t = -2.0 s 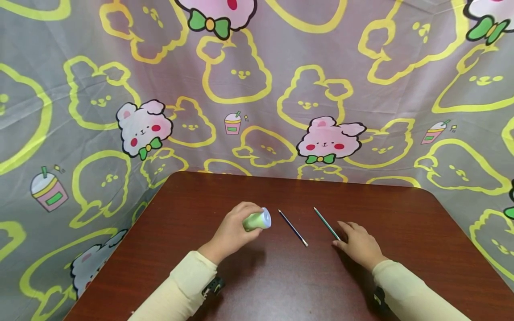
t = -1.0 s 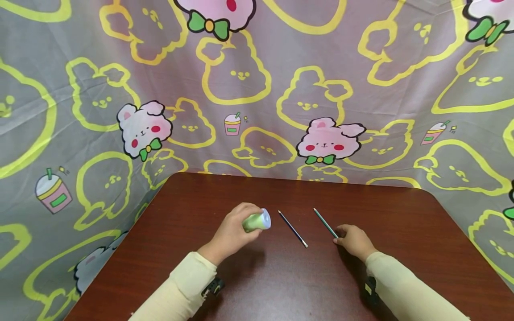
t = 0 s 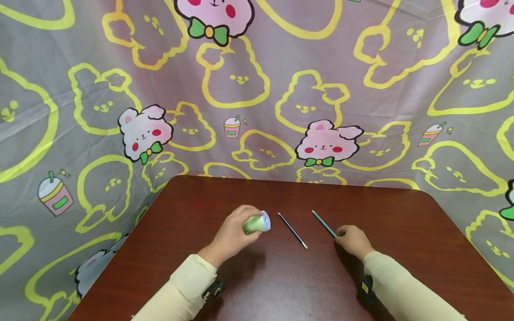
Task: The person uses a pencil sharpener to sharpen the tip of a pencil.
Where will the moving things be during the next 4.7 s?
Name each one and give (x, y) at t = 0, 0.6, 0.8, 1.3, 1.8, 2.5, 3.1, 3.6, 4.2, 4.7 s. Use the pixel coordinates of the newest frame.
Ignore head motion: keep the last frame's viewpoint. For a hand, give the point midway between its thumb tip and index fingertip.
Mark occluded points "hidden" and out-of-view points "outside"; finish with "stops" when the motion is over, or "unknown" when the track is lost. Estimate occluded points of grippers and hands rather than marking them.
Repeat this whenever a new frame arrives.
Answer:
green pencil sharpener with pale blue cap: (256, 224) (255, 223) (254, 223) (253, 225) (254, 226) (257, 229) (259, 230) (260, 232) (262, 233) (263, 235)
teal pencil: (328, 228) (329, 222) (328, 221) (323, 218) (317, 219) (305, 227) (299, 229) (291, 231) (289, 230) (287, 232)
left hand: (261, 225) (260, 225) (259, 225) (258, 226) (258, 228) (261, 230) (264, 230) (264, 232) (266, 233) (267, 236)
right hand: (337, 238) (338, 233) (338, 231) (336, 229) (333, 228) (322, 232) (318, 233) (313, 234) (309, 232) (303, 231)

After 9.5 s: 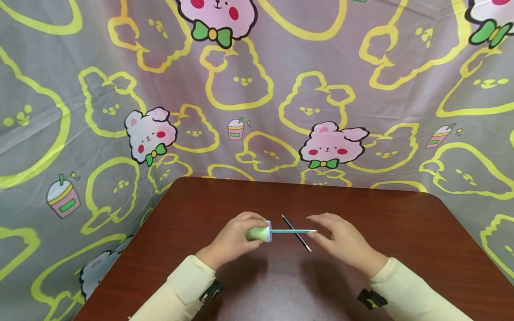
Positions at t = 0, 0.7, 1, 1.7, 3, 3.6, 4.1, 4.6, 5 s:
green pencil sharpener with pale blue cap: (259, 233) (261, 235) (263, 235) (261, 234) (265, 239) (266, 236) (269, 239) (265, 235) (265, 235)
teal pencil: (288, 231) (290, 234) (291, 236) (290, 235) (293, 239) (296, 235) (296, 241) (294, 234) (295, 235)
left hand: (266, 233) (268, 236) (269, 236) (266, 235) (270, 239) (273, 238) (275, 239) (272, 236) (272, 237)
right hand: (307, 229) (309, 235) (307, 241) (305, 232) (306, 240) (315, 235) (312, 248) (309, 232) (316, 234)

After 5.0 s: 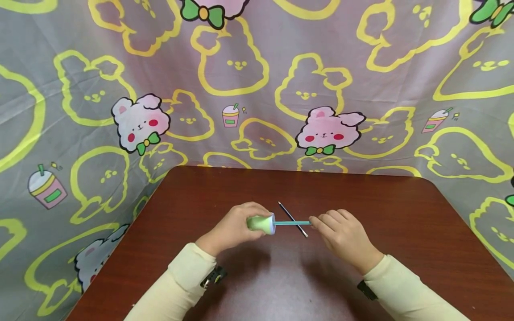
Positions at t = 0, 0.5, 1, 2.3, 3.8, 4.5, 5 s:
right hand: (312, 222) (312, 224) (307, 232) (310, 239) (309, 234) (313, 217) (312, 220)

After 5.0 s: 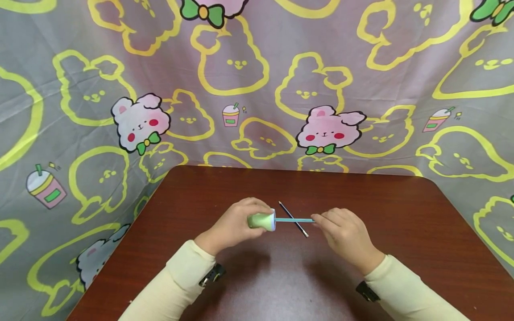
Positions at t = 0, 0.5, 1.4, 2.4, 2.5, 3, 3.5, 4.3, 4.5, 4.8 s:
right hand: (312, 220) (309, 235) (312, 221) (309, 224) (310, 219) (313, 219) (309, 225) (310, 217) (311, 219) (309, 221)

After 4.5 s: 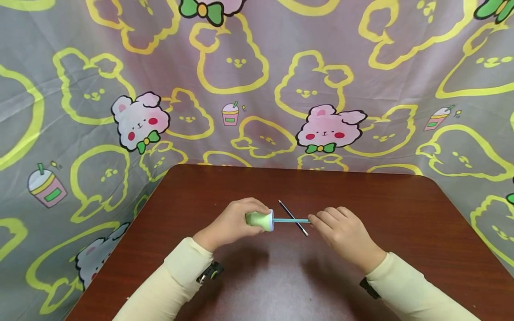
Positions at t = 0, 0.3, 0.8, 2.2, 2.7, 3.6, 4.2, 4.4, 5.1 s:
right hand: (311, 220) (308, 222) (307, 234) (305, 229) (309, 222) (311, 225) (309, 232) stops

